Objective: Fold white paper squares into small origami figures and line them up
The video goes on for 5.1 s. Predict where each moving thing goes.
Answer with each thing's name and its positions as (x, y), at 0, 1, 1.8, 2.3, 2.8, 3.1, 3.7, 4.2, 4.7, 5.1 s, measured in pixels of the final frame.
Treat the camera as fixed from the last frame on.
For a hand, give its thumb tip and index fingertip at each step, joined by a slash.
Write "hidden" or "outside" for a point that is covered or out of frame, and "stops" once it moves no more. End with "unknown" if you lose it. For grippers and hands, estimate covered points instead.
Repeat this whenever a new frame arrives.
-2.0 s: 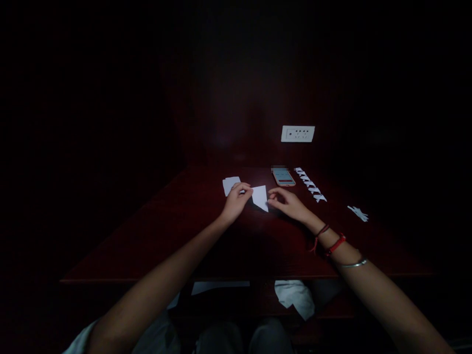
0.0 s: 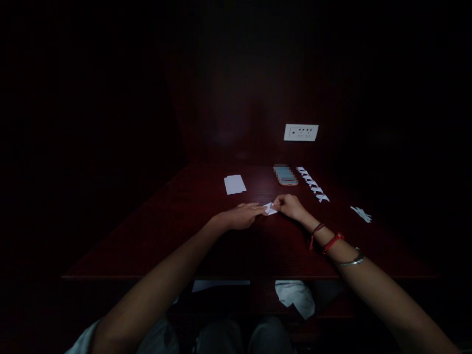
right hand: (274, 207)/(274, 208) (273, 205)/(273, 206) (271, 205)/(271, 205) (274, 212)/(270, 212) (275, 212)/(269, 211) (276, 213)/(267, 214) (276, 215)/(265, 216) (282, 213)/(275, 216) (272, 215)/(268, 213) (271, 214)/(268, 212)

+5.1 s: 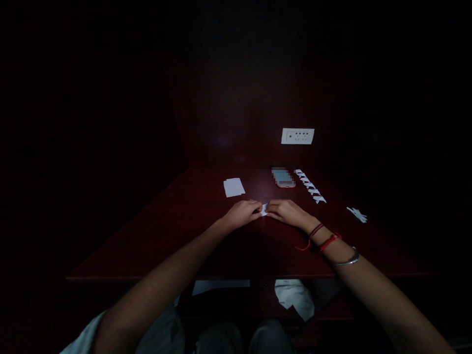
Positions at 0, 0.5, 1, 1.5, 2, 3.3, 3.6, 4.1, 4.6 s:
white folded paper: (264, 209) (263, 208) (263, 207) (262, 206) (256, 199) (263, 209) stops
left hand: (261, 214)/(260, 213) (260, 211)/(260, 212) (261, 206)/(262, 206) (261, 204)/(262, 205) (249, 196)/(251, 198) (261, 213)/(259, 207) (257, 212)/(258, 212) (257, 220)/(260, 216) (255, 208)/(260, 205)
right hand: (270, 215)/(267, 213) (270, 211)/(269, 211) (270, 207)/(268, 207) (268, 206)/(269, 208) (284, 197)/(282, 198) (269, 213)/(268, 207) (278, 210)/(273, 213) (277, 215)/(272, 216) (275, 216)/(270, 212)

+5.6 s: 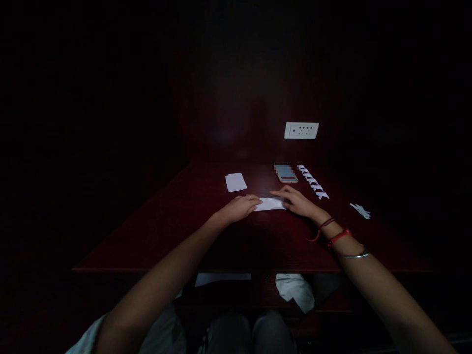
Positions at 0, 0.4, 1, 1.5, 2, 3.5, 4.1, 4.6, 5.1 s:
white folded paper: (269, 205) (267, 205) (270, 206) (271, 209) (269, 210) (269, 212) stops
left hand: (257, 208)/(264, 204) (255, 205)/(258, 195) (256, 199)/(260, 186) (258, 198)/(261, 185) (258, 198)/(257, 186) (264, 209)/(269, 185) (264, 210)/(268, 188) stops
right hand: (283, 203)/(272, 193) (280, 214)/(274, 203) (276, 208)/(271, 198) (275, 207)/(275, 201) (272, 213)/(266, 201) (275, 202)/(276, 205) (274, 206)/(274, 212) (273, 208)/(272, 206) (275, 208)/(272, 206)

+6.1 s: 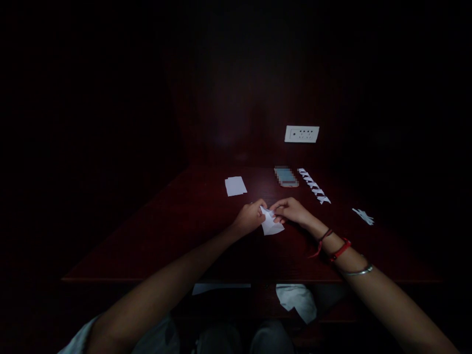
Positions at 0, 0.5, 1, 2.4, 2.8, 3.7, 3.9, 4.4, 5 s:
white folded paper: (271, 221) (271, 223) (271, 221) (268, 207) (268, 207) (268, 207) (269, 207) (267, 210) (266, 211)
left hand: (262, 216)/(268, 210) (266, 214)/(267, 216) (266, 215)/(265, 211) (268, 204)/(268, 200) (265, 203)/(268, 202) (266, 202)/(267, 199) (266, 202)/(268, 201) (268, 203)/(269, 202) (265, 201)/(266, 200)
right hand: (274, 212)/(270, 211) (275, 214)/(271, 212) (273, 208)/(270, 209) (274, 197)/(271, 198) (273, 199)/(269, 200) (272, 199)/(270, 193) (273, 199)/(268, 198) (272, 200)/(271, 201) (271, 200)/(270, 202)

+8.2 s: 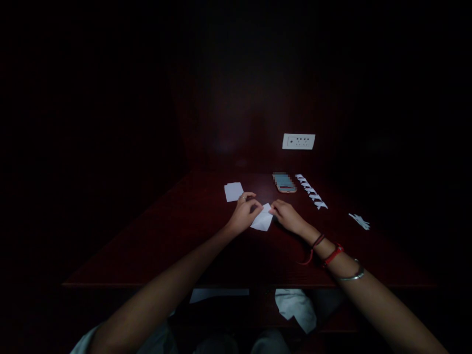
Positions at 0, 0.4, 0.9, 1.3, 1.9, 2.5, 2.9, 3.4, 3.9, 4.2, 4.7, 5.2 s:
white folded paper: (263, 218) (266, 221) (273, 219) (268, 217) stops
left hand: (262, 207)/(262, 208) (260, 214)/(261, 213) (264, 222)/(266, 225) (263, 222)/(265, 222) (263, 222)/(263, 211) (264, 222)/(266, 210) (264, 222)/(265, 209) (264, 222)/(264, 208) (264, 222)/(265, 202) (264, 222)/(264, 202) (263, 219)/(266, 206) (262, 217)/(263, 205)
right hand: (270, 210)/(272, 214) (273, 211)/(270, 212) (277, 207)/(276, 209) (279, 215)/(279, 206) (272, 216)/(269, 204) (271, 216)/(267, 204) (273, 215)/(269, 201) (272, 214)/(268, 200) (272, 214)/(266, 201) (271, 214)/(265, 207) (271, 216)/(266, 210) (272, 214)/(267, 212)

